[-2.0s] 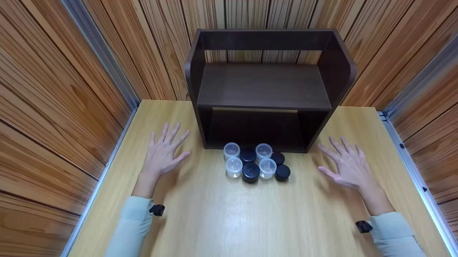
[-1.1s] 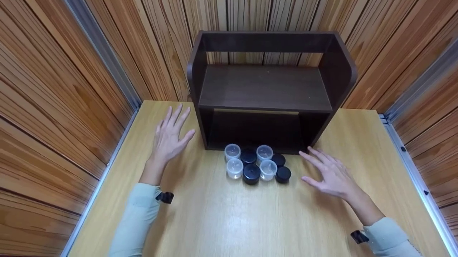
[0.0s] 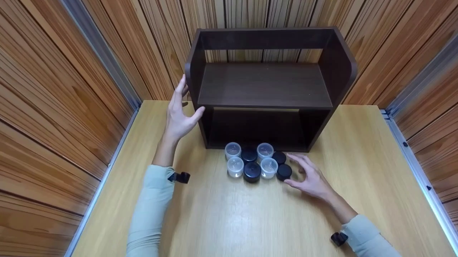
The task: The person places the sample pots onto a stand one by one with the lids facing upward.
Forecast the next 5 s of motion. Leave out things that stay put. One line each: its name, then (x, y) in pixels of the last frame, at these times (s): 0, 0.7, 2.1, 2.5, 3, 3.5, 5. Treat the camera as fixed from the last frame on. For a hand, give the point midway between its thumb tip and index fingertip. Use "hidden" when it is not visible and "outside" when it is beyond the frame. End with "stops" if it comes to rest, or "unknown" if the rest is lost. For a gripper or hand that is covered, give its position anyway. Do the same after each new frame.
small black sample pot: (284, 172) (284, 172) (290, 164) (291, 159) (288, 149) (277, 132) (236, 72)
left hand: (197, 93) (196, 82) stops
right hand: (290, 169) (285, 172) (293, 167) (294, 160) (291, 150) (280, 133) (239, 73)

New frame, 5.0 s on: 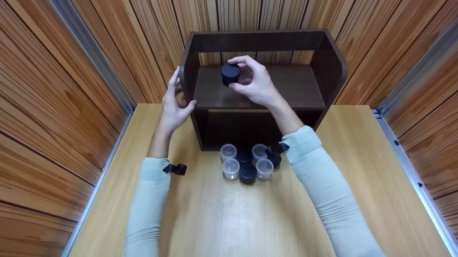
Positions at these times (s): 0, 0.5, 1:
small black sample pot: (230, 74) (224, 67) (217, 63)
right hand: (233, 75) (226, 67) (219, 63)

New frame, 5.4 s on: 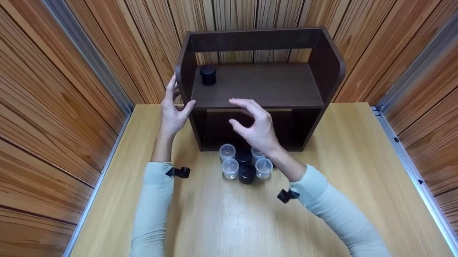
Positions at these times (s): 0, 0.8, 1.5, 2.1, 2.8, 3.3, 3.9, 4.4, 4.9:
right hand: (234, 111) (255, 137) (269, 158) (279, 164) (280, 164) (277, 163) stops

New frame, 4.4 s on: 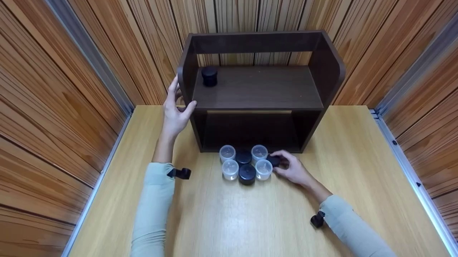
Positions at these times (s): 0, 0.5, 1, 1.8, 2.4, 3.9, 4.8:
small black sample pot: (273, 161) (273, 160) (274, 159) (280, 153) (285, 153) (267, 125) (246, 99)
right hand: (275, 163) (275, 164) (276, 162) (282, 155) (288, 155) (270, 127) (249, 100)

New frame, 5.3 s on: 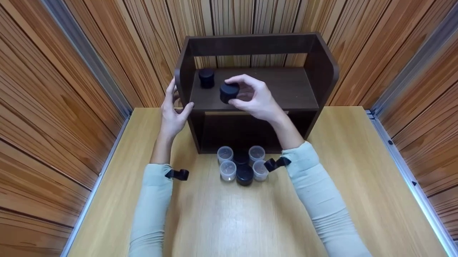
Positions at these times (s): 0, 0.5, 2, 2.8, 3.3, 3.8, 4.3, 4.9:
small black sample pot: (229, 93) (214, 87) (206, 93) stops
right hand: (232, 93) (217, 87) (207, 93) (207, 92) (208, 92) (211, 93) (220, 96) (231, 104)

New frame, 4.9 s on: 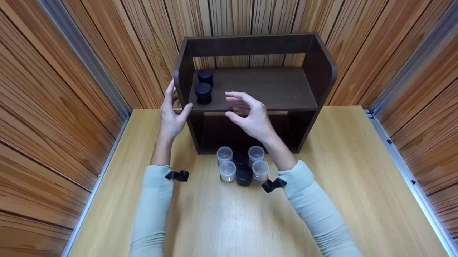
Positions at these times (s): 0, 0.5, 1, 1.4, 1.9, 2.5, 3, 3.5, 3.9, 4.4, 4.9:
right hand: (230, 104) (241, 114) (249, 126) (261, 134) (271, 144) (274, 163) (269, 178) (260, 184) (255, 184) (247, 189) (240, 186)

